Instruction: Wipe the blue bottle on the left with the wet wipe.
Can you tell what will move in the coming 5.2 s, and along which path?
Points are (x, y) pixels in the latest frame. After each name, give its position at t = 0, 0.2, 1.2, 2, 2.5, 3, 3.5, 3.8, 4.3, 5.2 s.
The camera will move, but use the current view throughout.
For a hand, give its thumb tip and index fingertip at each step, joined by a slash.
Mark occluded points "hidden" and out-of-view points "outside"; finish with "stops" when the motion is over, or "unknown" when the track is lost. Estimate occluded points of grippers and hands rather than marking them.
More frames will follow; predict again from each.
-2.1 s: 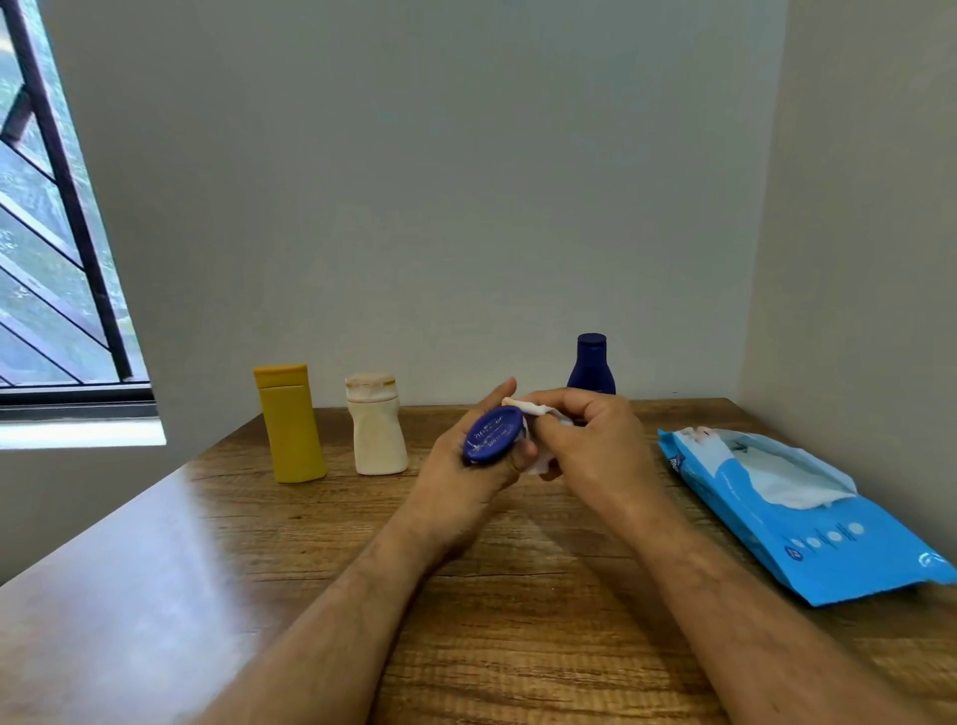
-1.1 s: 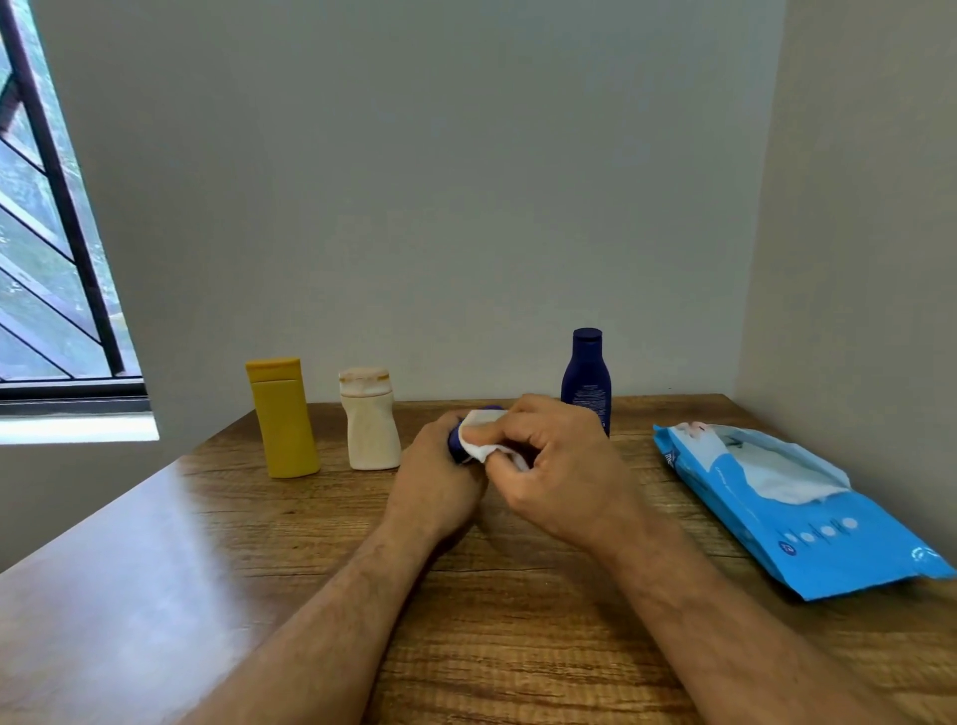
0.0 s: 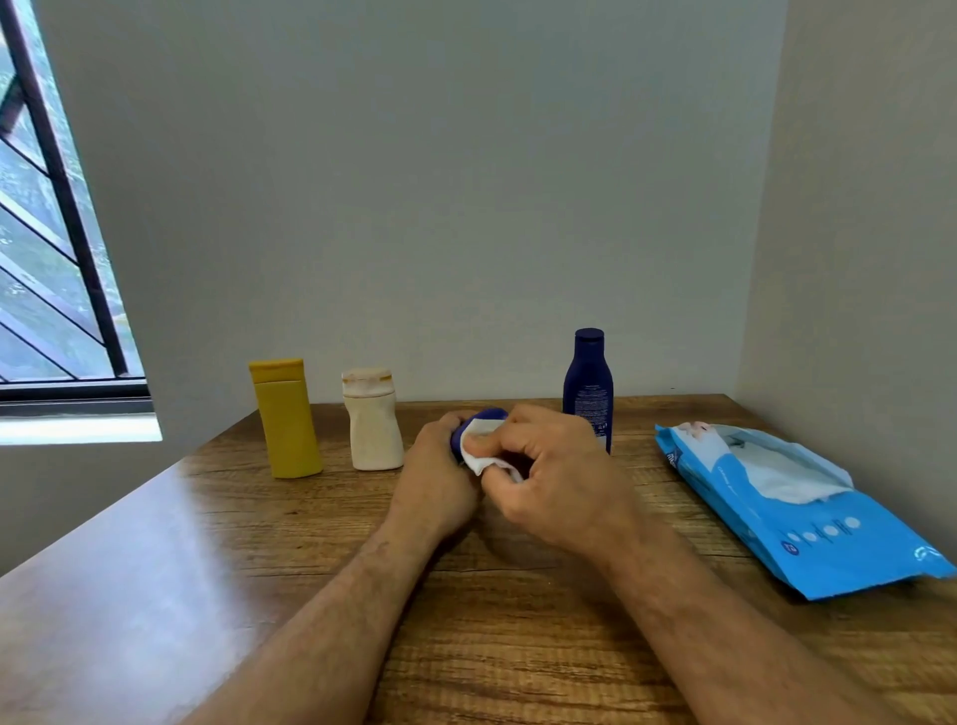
dark blue bottle: (464, 429) (476, 419) (475, 431) (467, 436) (489, 419) (505, 432) (487, 426) (476, 403) (474, 412) (482, 417)
stained white wet wipe: (480, 447) (480, 445) (512, 429) (489, 440) (484, 447) (538, 423) (530, 422) (565, 387) (531, 417) (544, 384)
left hand: (504, 451)/(494, 430) (503, 448)/(499, 434) (505, 444)/(501, 422) (505, 451)/(501, 430) (508, 451)/(506, 438) (491, 485)/(535, 421) (508, 476)/(496, 397) (474, 463)/(477, 378) (472, 471)/(477, 388) (467, 475)/(482, 394)
right hand: (473, 461)/(459, 425) (475, 458)/(460, 424) (505, 440)/(497, 420) (487, 452)/(474, 421) (478, 459)/(463, 432) (536, 397)/(529, 391) (530, 395)/(521, 382) (571, 360)/(564, 346) (531, 391)/(521, 377) (555, 371)/(546, 356)

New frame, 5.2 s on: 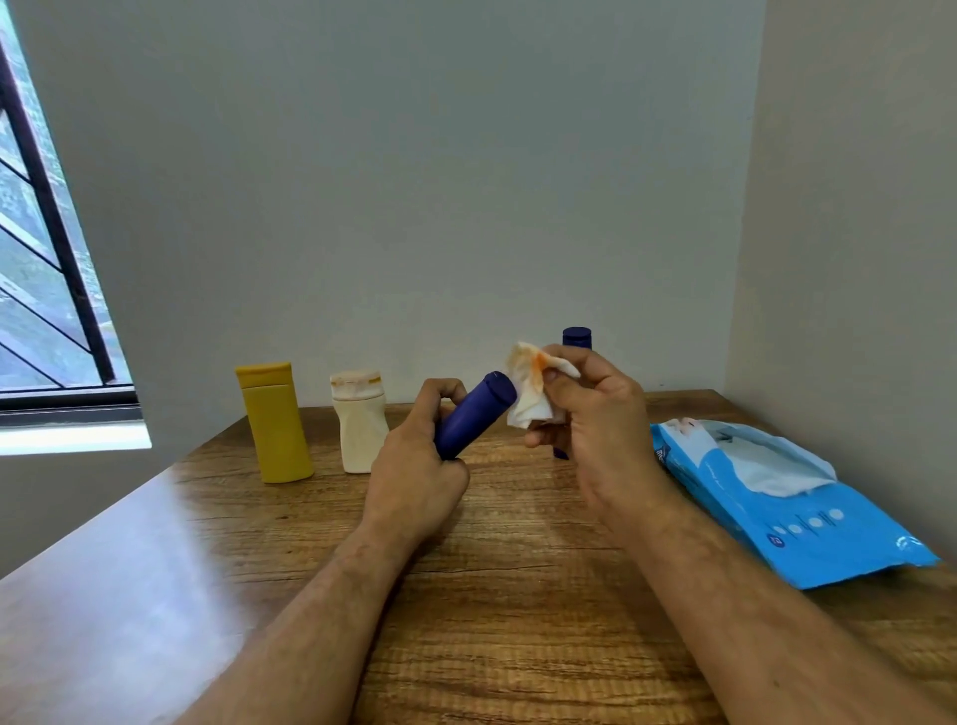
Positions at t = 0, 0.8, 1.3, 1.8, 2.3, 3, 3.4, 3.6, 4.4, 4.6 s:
dark blue bottle: (471, 417) (460, 415) (472, 422) (478, 424) (478, 424) (473, 427) (469, 436) (465, 447) (451, 468) (445, 452)
stained white wet wipe: (531, 383) (508, 397) (510, 382) (528, 382) (529, 379) (509, 385) (528, 375) (489, 403) (471, 439) (451, 486)
left hand: (457, 475)/(470, 394) (451, 472)/(459, 394) (455, 474)/(471, 399) (452, 481)/(478, 406) (457, 482)/(479, 404) (470, 485)/(483, 403) (498, 434)/(487, 410) (476, 417)/(488, 411) (448, 392)/(514, 438) (460, 406)/(497, 425)
right hand: (542, 370)/(532, 355) (506, 407)/(492, 371) (519, 382)/(510, 366) (537, 380)/(527, 362) (530, 376)/(529, 366) (515, 383)/(511, 373) (531, 365)/(534, 358) (494, 402)/(493, 394) (482, 436)/(471, 432) (457, 478)/(447, 474)

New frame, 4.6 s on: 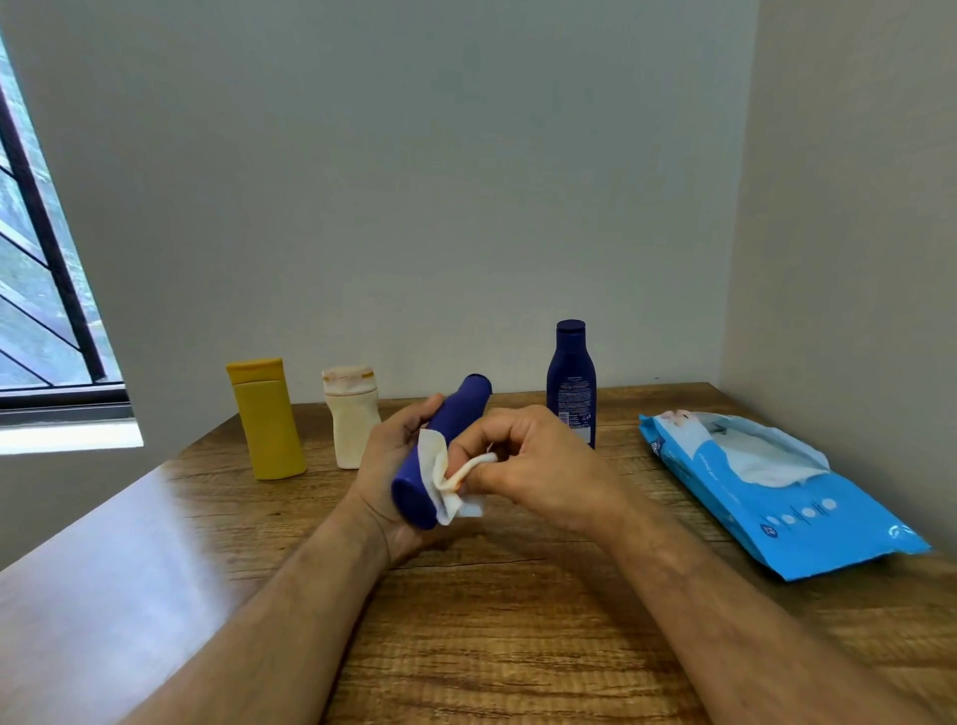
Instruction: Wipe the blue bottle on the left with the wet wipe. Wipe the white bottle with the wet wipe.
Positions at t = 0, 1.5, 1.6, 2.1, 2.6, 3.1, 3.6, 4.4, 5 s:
dark blue bottle: (437, 445) (470, 419) (466, 415) (487, 393) (487, 392) (487, 392) (474, 337) stops
stained white wet wipe: (444, 480) (523, 390) (524, 392) (535, 390) (535, 389) (534, 390) (532, 393) (515, 404) (512, 404)
white bottle: (353, 417) (353, 417) (353, 417) (353, 417) (353, 417) (353, 417) (353, 417) (353, 417) (365, 402)
left hand: (453, 399)/(490, 419) (505, 442)/(445, 401) (505, 446)/(442, 404) (518, 428)/(463, 404) (521, 427)/(460, 409) (520, 443)/(453, 413) (491, 455)/(424, 429) (413, 419)/(320, 421) (398, 406)/(341, 407)
right hand: (450, 472)/(440, 468) (527, 374)/(531, 366) (526, 376)/(533, 369) (535, 379)/(544, 368) (536, 378)/(543, 367) (533, 380)/(542, 368) (536, 380)/(544, 370) (515, 389)/(524, 380) (512, 389)/(521, 380)

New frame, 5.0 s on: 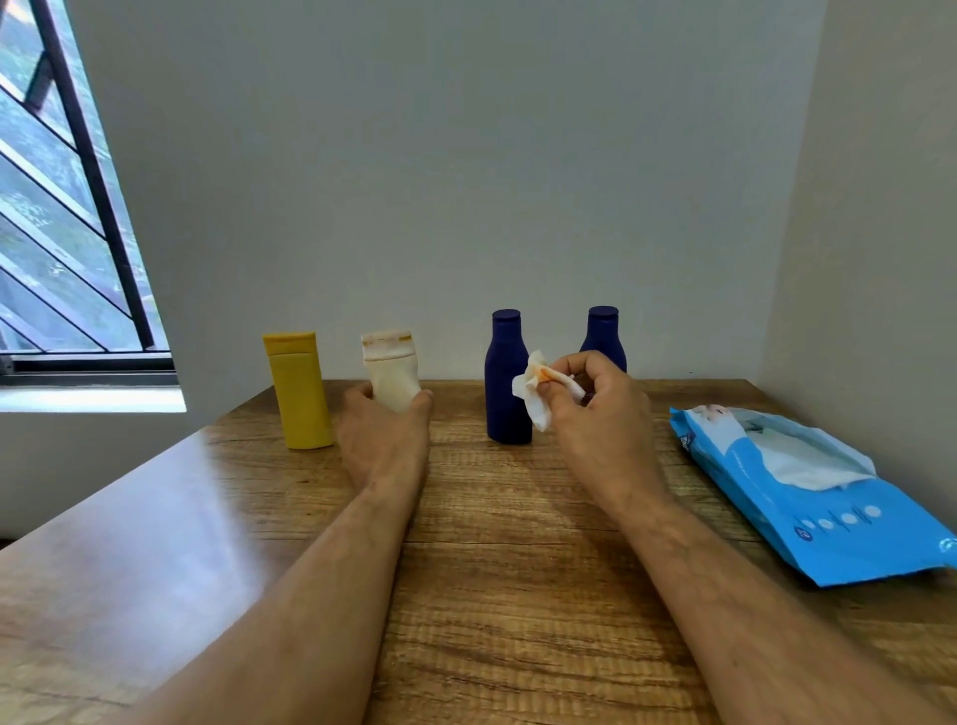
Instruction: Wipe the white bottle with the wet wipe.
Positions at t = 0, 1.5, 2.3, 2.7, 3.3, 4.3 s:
stained white wet wipe: (538, 389) (528, 378) (496, 419) (517, 378) (534, 361) (550, 354)
white bottle: (393, 380) (505, 413) (498, 395) (509, 413) (506, 403) (505, 394)
left hand: (425, 386)/(369, 384) (477, 360)/(531, 383) (463, 353)/(526, 377) (481, 360)/(537, 380) (480, 355)/(533, 377) (470, 349)/(535, 370)
right hand: (539, 374)/(548, 365) (529, 384)/(528, 359) (502, 414)/(480, 400) (525, 383)/(512, 355) (543, 362)/(533, 340) (554, 353)/(554, 322)

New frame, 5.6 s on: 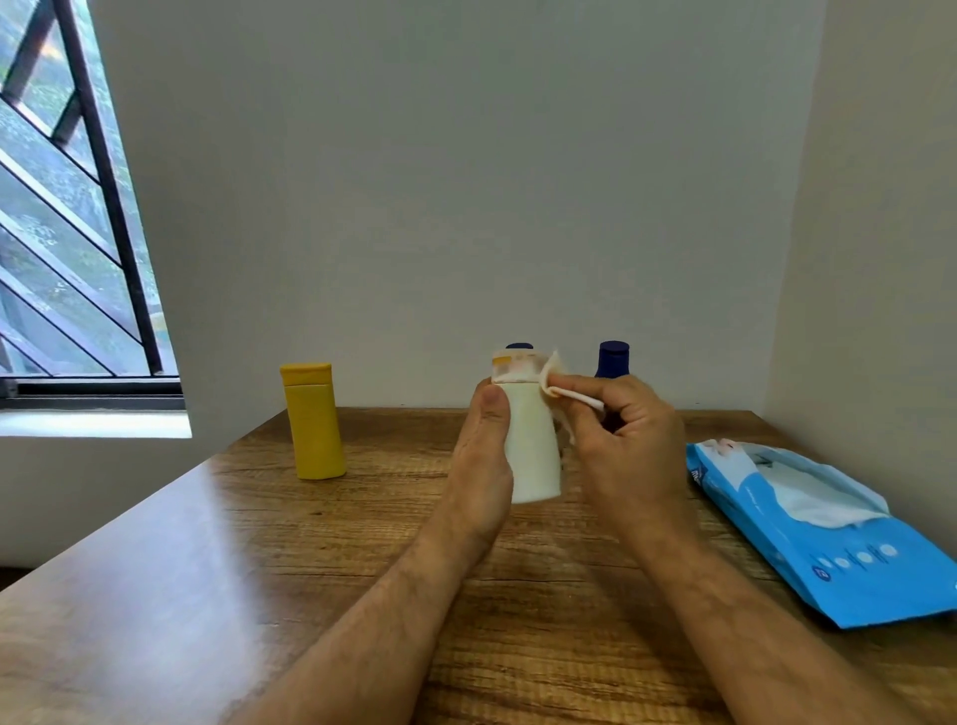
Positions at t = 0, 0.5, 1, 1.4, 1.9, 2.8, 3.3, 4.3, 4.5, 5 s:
stained white wet wipe: (558, 392) (552, 410) (550, 411) (565, 397) (579, 396) (540, 432) (559, 415) (549, 412) (534, 433) (534, 425)
white bottle: (528, 428) (536, 443) (528, 442) (529, 441) (532, 436) (510, 438) (530, 437) (516, 443) (514, 462) (508, 432)
left hand: (501, 379)/(538, 385) (509, 393)/(548, 402) (516, 391)/(551, 397) (534, 400)/(544, 380) (529, 405)/(552, 387) (515, 371)/(541, 389) (520, 383)/(553, 405) (529, 402)/(541, 388) (520, 410)/(540, 395) (468, 383)/(526, 398)
right hand: (562, 391)/(556, 372) (571, 388)/(559, 371) (543, 401)/(539, 380) (543, 401)/(560, 362) (575, 387)/(578, 366) (528, 421)/(523, 404) (558, 397)/(559, 380) (550, 400)/(547, 380) (538, 416)/(529, 404) (534, 408)/(537, 388)

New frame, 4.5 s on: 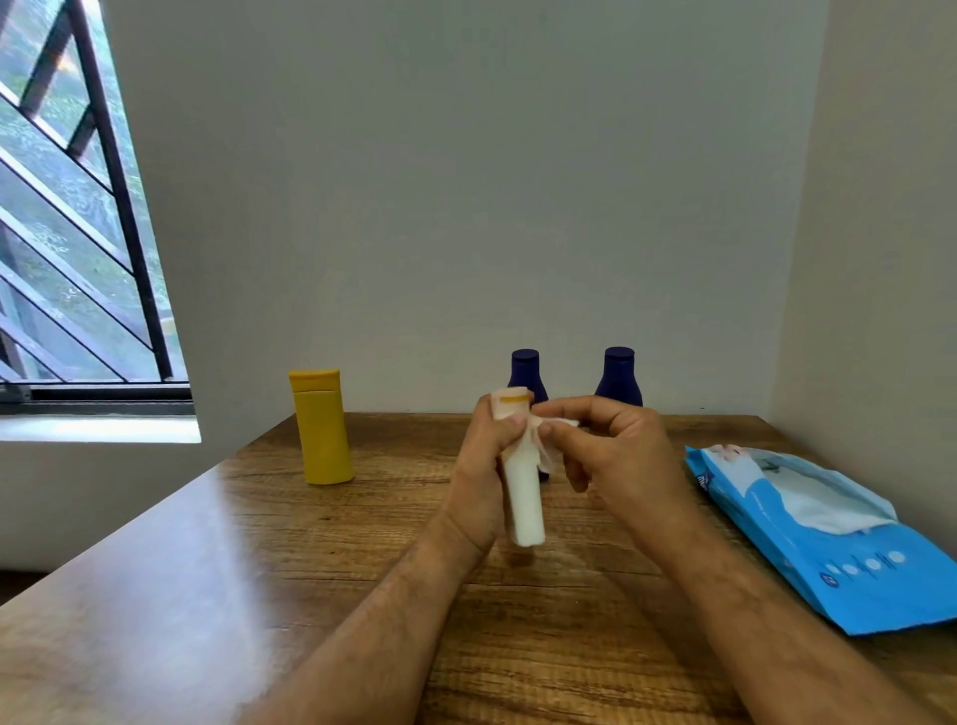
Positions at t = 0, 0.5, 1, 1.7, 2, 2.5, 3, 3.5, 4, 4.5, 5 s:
stained white wet wipe: (540, 439) (540, 432) (534, 444) (513, 466) (531, 434) (520, 441) (500, 473) (514, 454) (525, 438) (514, 452) (509, 465)
white bottle: (520, 468) (515, 438) (512, 440) (474, 429) (508, 440) (505, 440) (467, 433) (505, 445) (511, 457) (506, 460) (503, 455)
left hand: (527, 416)/(545, 401) (475, 389)/(532, 405) (476, 387)/(535, 407) (427, 386)/(493, 395) (470, 385)/(528, 404) (471, 385)/(530, 406) (424, 386)/(491, 402) (470, 391)/(531, 413) (491, 402)/(543, 415) (494, 394)/(536, 419) (494, 394)/(536, 420)
right hand: (544, 422)/(536, 410) (540, 414)/(543, 394) (530, 428)/(530, 411) (491, 473)/(489, 435) (528, 431)/(526, 397) (523, 436)/(515, 404) (496, 470)/(486, 443) (509, 451)/(502, 428) (518, 432)/(515, 409) (512, 446)/(501, 428) (504, 463)/(491, 446)

